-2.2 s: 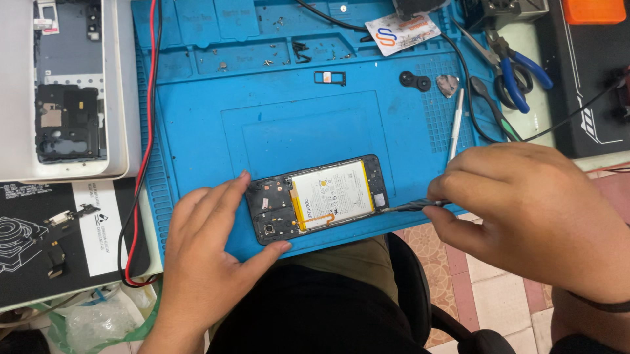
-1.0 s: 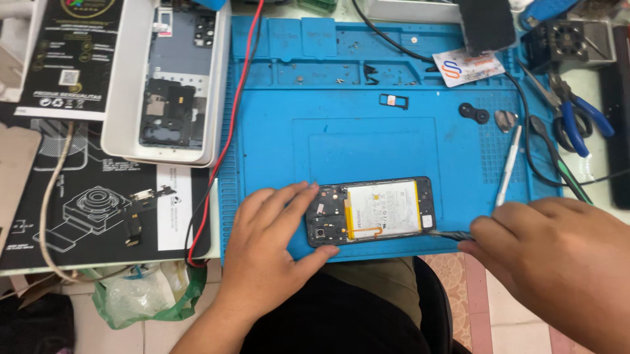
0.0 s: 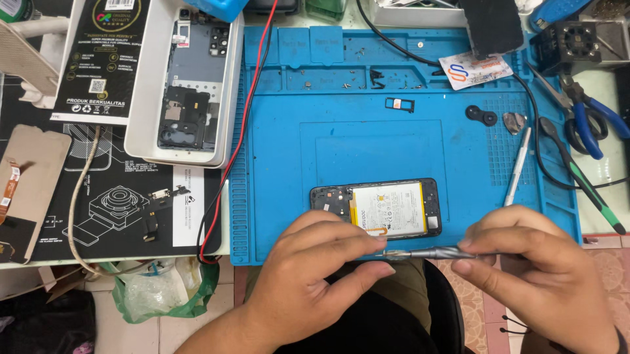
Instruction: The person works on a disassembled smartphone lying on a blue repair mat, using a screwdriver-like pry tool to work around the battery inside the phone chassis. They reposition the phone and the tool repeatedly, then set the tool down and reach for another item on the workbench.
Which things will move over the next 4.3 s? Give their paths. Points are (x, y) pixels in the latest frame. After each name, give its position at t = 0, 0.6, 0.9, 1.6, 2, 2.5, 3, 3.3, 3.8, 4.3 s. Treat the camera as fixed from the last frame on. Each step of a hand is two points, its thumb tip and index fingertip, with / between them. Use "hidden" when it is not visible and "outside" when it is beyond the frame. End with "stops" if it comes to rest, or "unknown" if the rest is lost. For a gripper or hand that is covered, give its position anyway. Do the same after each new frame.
silver precision screwdriver: (445, 254) (439, 226) (369, 184) (358, 180) (360, 180) (357, 180) (356, 181) (356, 180) (353, 182) (338, 189)
left hand: (385, 275)/(381, 243) (319, 226)/(309, 222) (315, 192)/(305, 192) (321, 185)/(315, 182) (321, 188)/(312, 180) stops
right hand: (463, 272)/(466, 247) (445, 238)/(455, 220) (376, 192)/(387, 177) (366, 188)/(379, 173) (367, 188)/(380, 173) (362, 188)/(377, 174) (363, 187)/(376, 175) (362, 188)/(377, 175) (359, 190)/(373, 178) (365, 205)/(374, 193)

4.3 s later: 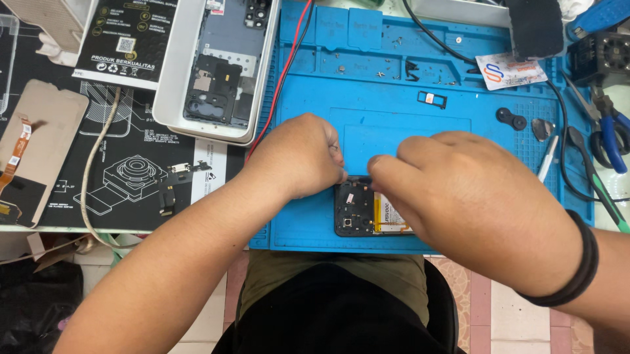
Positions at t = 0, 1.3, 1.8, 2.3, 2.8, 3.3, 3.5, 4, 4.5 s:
silver precision screwdriver: (364, 179) (387, 174) (451, 164) (453, 176) (584, 192) (576, 212) (545, 217) (415, 192) (398, 187)
left hand: (341, 179)/(333, 168) (338, 177)/(332, 169) (325, 154)/(332, 146) (339, 193)/(339, 177) (335, 194)/(333, 182) (333, 193)/(335, 181) (337, 195)/(333, 183) (325, 179)/(325, 147) (330, 184)/(331, 153)
right hand: (390, 198)/(402, 186) (398, 183)/(410, 170) (460, 168)/(472, 156) (467, 181)/(478, 171) (604, 201)/(612, 202) (601, 225)/(603, 227) (566, 228)/(572, 226) (436, 203)/(430, 192) (417, 189)/(410, 189)

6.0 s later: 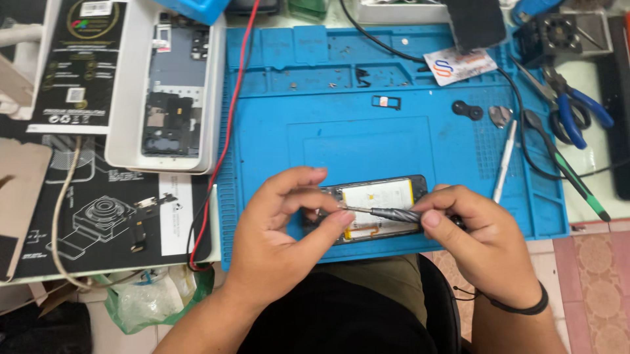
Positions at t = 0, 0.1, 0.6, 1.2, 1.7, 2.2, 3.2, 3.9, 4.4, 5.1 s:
silver precision screwdriver: (406, 214) (422, 218) (450, 231) (444, 253) (453, 259) (442, 254) (485, 235) (450, 232) (462, 231) (359, 165)
left hand: (345, 221)/(319, 174) (345, 222)/(321, 181) (362, 228)/(362, 177) (376, 269)/(349, 184) (402, 291)/(349, 179) (392, 291)/(320, 164) (316, 257)/(273, 164) (316, 252)/(275, 168) (318, 252)/(279, 171) (295, 225)/(265, 182)
right hand: (431, 218)/(421, 214) (442, 220)/(432, 217) (470, 234)/(467, 223) (466, 255)/(461, 248) (482, 255)/(471, 249) (473, 251)/(463, 245) (512, 250)/(516, 239) (470, 251)/(467, 221) (472, 252)/(493, 234) (361, 175)/(369, 161)

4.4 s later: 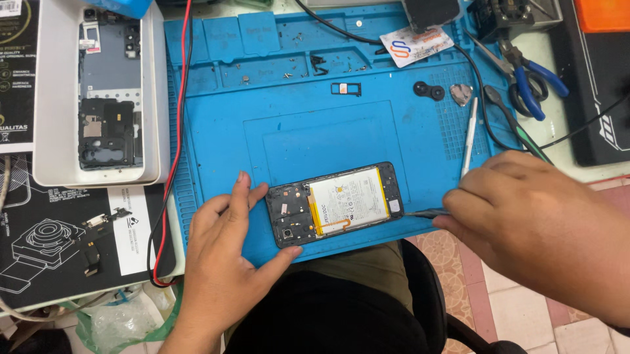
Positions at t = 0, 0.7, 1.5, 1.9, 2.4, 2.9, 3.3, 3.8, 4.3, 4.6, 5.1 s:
silver precision screwdriver: (433, 213) (318, 158) (350, 203) (350, 226) (364, 245) (310, 175) (271, 183) (269, 183) (287, 167) (296, 159) (319, 130)
left hand: (293, 250)/(240, 171) (265, 225)/(229, 184) (277, 233)/(221, 170) (271, 258)/(182, 186) (296, 284)/(242, 218) (315, 260)/(230, 157) (324, 260)/(248, 154) (318, 252)/(242, 157) (315, 247)/(249, 159) (319, 244)/(245, 155) (317, 244)/(242, 160)
right hand: (444, 233)/(463, 213) (327, 167)/(334, 151) (368, 213)/(365, 193) (365, 228)/(359, 215) (386, 248)/(384, 230) (349, 180)/(344, 164) (306, 180)/(311, 167) (296, 184)/(303, 163) (298, 185)/(307, 166) (325, 158)/(325, 139) (371, 134)/(371, 111)

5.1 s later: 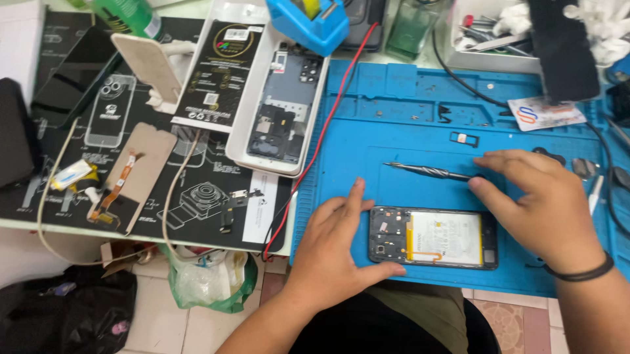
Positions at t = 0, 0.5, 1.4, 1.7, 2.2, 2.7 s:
opened smartphone with exposed battery: (433, 238) (432, 240) (444, 231) (444, 225) (435, 227) (435, 227)
crumpled yellow and white glue tube: (77, 178) (77, 178) (77, 178) (77, 178) (77, 178) (127, 191)
left hand: (399, 273)/(355, 180) (393, 277)/(346, 183) (398, 268)/(377, 181) (394, 254)/(375, 178) (42, 156)/(22, 152) (108, 197)/(95, 196)
right hand: (478, 187)/(483, 166) (568, 239)/(579, 234) (467, 257)/(484, 195) (473, 258)/(494, 199) unknown

